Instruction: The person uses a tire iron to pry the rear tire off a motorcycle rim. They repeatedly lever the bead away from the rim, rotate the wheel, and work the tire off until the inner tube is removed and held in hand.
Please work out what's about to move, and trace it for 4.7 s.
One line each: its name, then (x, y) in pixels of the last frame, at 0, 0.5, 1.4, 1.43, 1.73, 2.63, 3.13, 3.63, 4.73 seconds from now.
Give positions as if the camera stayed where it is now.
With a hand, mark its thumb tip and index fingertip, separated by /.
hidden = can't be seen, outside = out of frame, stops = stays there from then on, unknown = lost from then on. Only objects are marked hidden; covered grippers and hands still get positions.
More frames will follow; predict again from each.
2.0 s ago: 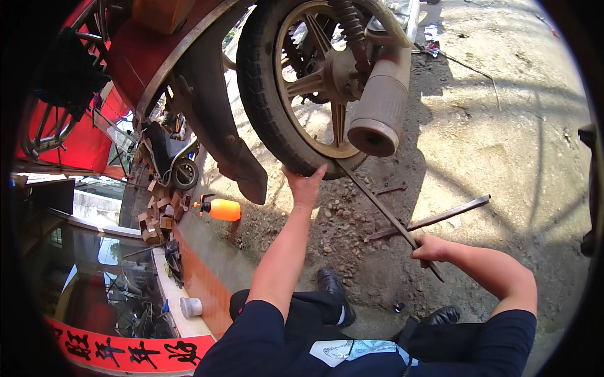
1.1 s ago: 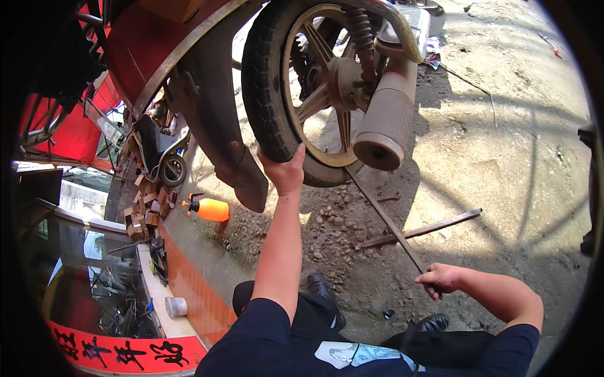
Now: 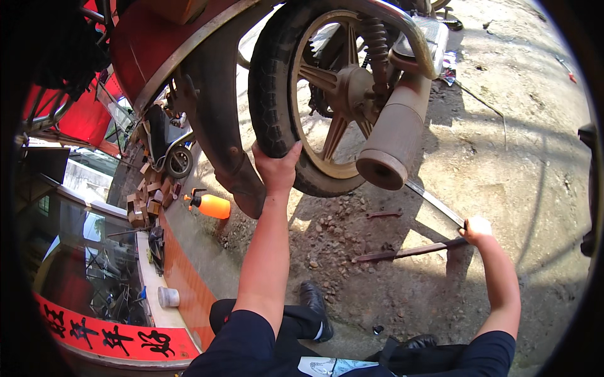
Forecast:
curved flat steel tire iron: (422, 193) (421, 191) (432, 181) (432, 181) (432, 181) (432, 181) (432, 181) (432, 181) (427, 177)
motorcycle rear wheel with black tire: (338, 92) (341, 92) (339, 93) (336, 95) (348, 118) (336, 86) (329, 83) (329, 89) (327, 92)
left hand: (298, 142)/(278, 133) (295, 148)/(276, 140) (328, 170)/(298, 165) (329, 170)/(297, 165) (340, 172)/(322, 159) (287, 91)/(254, 85) (276, 99)/(255, 92) (220, 69)/(224, 85) (227, 68)/(219, 86)
right hand: (458, 231)/(468, 230) (455, 228)/(464, 230) (402, 257)/(412, 245) (393, 256)/(404, 243) (330, 164)/(343, 148) (292, 157)/(290, 150) (292, 162)/(293, 144) (290, 164)/(290, 163) (448, 221)/(454, 209)

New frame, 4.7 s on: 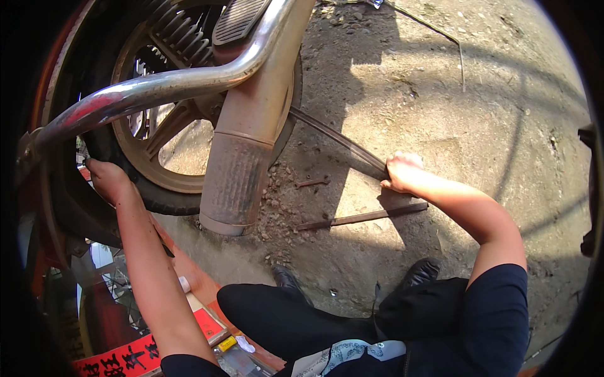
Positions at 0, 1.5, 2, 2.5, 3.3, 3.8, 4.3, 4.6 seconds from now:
curved flat steel tire iron: (344, 141) (323, 138) (283, 148) (301, 142) (327, 134) (310, 132) (294, 130) (284, 128)
motorcycle rear wheel with black tire: (193, 94) (192, 92) (183, 98) (191, 97) (183, 107) (185, 103) (178, 115) (184, 110)
left hand: (88, 163)/(98, 163) (129, 212)/(124, 208) (143, 220)/(138, 224) (176, 209)/(177, 197) (156, 178)/(145, 173) (146, 165)/(133, 175) (191, 187)/(161, 190) (211, 186)/(195, 185)
right hand: (382, 186)/(389, 170) (332, 196)/(331, 184) (268, 223)/(287, 196) (270, 176)/(276, 168) (328, 153)/(330, 142) (287, 160)/(289, 151) (264, 161)/(268, 156) (283, 153)/(286, 148)

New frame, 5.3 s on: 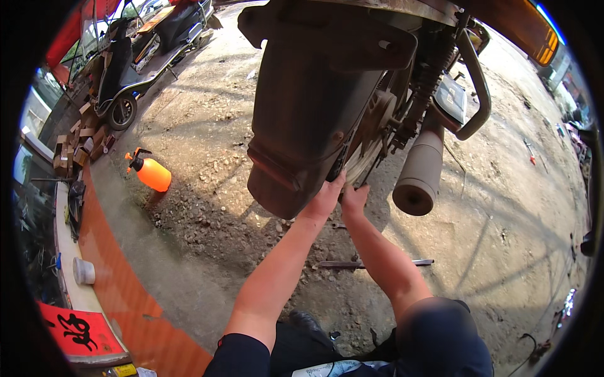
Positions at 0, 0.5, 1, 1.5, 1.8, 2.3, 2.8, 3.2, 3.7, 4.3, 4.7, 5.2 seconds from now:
curved flat steel tire iron: (370, 168) (385, 150) hidden hidden hidden hidden hidden hidden (374, 127) stops
long slim steel tire iron: (362, 265) (362, 265) (362, 265) (362, 265) (362, 265) (362, 265) (362, 265) (362, 265) (376, 265) (374, 274) (504, 215) (400, 164)
motorcycle rear wheel with black tire: (370, 123) (384, 128) hidden hidden hidden (377, 128) (382, 136) (370, 129) (378, 115) (377, 113) (381, 103) (348, 97)
left hand: (348, 172)/(332, 154) (339, 183)/(335, 159) (330, 164)/(323, 142) (303, 159)/(316, 142) (355, 143)/(340, 126) (339, 181)/(327, 158) (350, 160)/(338, 137) (346, 146)/(333, 124) (337, 165)/(319, 135) (342, 160)/(314, 122) (327, 151)/(296, 121) (299, 144)/(274, 117)
right hand: (349, 183)/(358, 181) (375, 158)/(373, 160) (390, 112)/(389, 114) (398, 79)/(403, 83) (416, 79)/(424, 79) (411, 73)/(419, 71) (419, 78)/(421, 73) (442, 166)/(449, 164) (401, 267)/(403, 263) (409, 288)/(414, 287) (488, 217)/(481, 222) (402, 176)/(399, 183)

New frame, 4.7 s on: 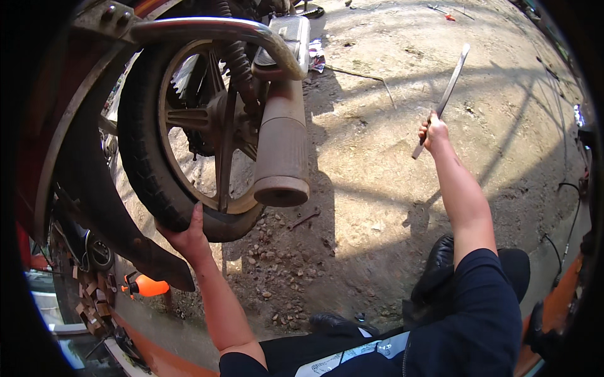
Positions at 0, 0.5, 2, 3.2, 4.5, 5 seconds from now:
long slim steel tire iron: (443, 101) (309, 128) (340, 194) (269, 177) (279, 205) (270, 254)
motorcycle rear wheel with black tire: (208, 121) (196, 131) (210, 125) (219, 127) (205, 131) (203, 136)
left hand: (194, 207)/(160, 205) (172, 221)/(148, 215) (224, 218)/(170, 220) (252, 222)/(216, 222) (223, 218)/(184, 216) (215, 219)/(172, 215)
right hand: (432, 110)/(428, 120) (311, 141)/(311, 151) (335, 220)/(340, 225) (269, 182)/(269, 199) (285, 234)/(289, 244) (291, 288)/(296, 294)

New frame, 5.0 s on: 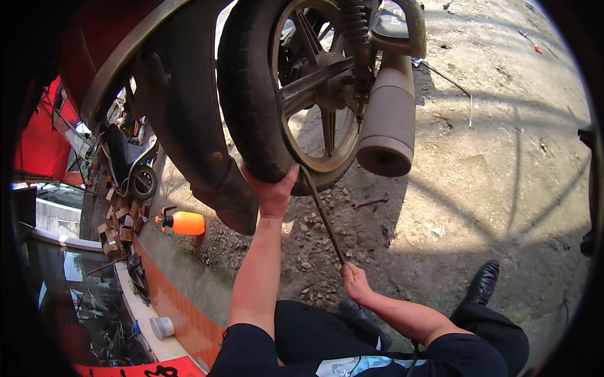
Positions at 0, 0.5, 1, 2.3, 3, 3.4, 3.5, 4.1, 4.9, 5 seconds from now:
long slim steel tire iron: (327, 226) (347, 228) (353, 232) (402, 219) (374, 245) (406, 221) (416, 214) (410, 150) (405, 129) (406, 130)
motorcycle rear wheel with black tire: (310, 83) (310, 87) (308, 86) (315, 84) (331, 65) (327, 68) (329, 67) (325, 67) (323, 75) (326, 73)
left hand: (298, 169)/(252, 152) (305, 175)/(266, 156) (307, 178)/(269, 160) (316, 190)/(283, 171) (266, 60)/(220, 66) (265, 55)/(216, 73) (270, 58)/(221, 80) (270, 62)/(226, 86) (268, 35)/(227, 59) (271, 38)/(228, 63)
right hand: (342, 265)/(342, 273) (354, 259)/(358, 272) (362, 259)/(368, 276) (436, 247)/(453, 259) (409, 272)/(420, 286) (443, 238)/(461, 246) (453, 226)/(473, 231) (452, 142)/(463, 137) (412, 119)/(415, 122) (411, 121)/(415, 123)

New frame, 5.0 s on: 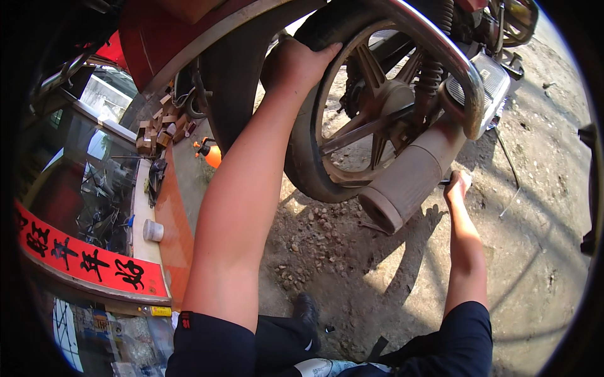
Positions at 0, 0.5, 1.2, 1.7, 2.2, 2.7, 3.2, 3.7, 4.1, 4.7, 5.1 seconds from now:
long slim steel tire iron: (441, 183) (368, 174) (384, 159) (413, 214) (425, 215) (386, 251) (312, 234) (311, 230) (309, 229) (331, 245) (323, 245)
motorcycle rear wheel with black tire: (379, 104) (382, 102) (384, 99) (383, 101) (382, 104) (372, 105) (367, 100) (370, 102) (366, 103) stops
left hand: (341, 50)/(296, 55) (352, 33)/(300, 17) (364, 20)/outside (355, 30)/(319, 6) (338, 180)/(305, 151) (333, 192)/(315, 164) (318, 168)/(281, 131) (321, 178)/(293, 147) (322, 180)/(296, 151) stops
right hand: (450, 178)/(452, 182) (448, 160)/(445, 156) (455, 165)/(454, 167) (435, 226)/(439, 223) (448, 241)/(454, 242) (384, 279)/(382, 291) (305, 281)/(303, 288) (299, 261)/(292, 269) (294, 259)/(286, 269) (326, 275)/(320, 293) (317, 271)/(311, 287)

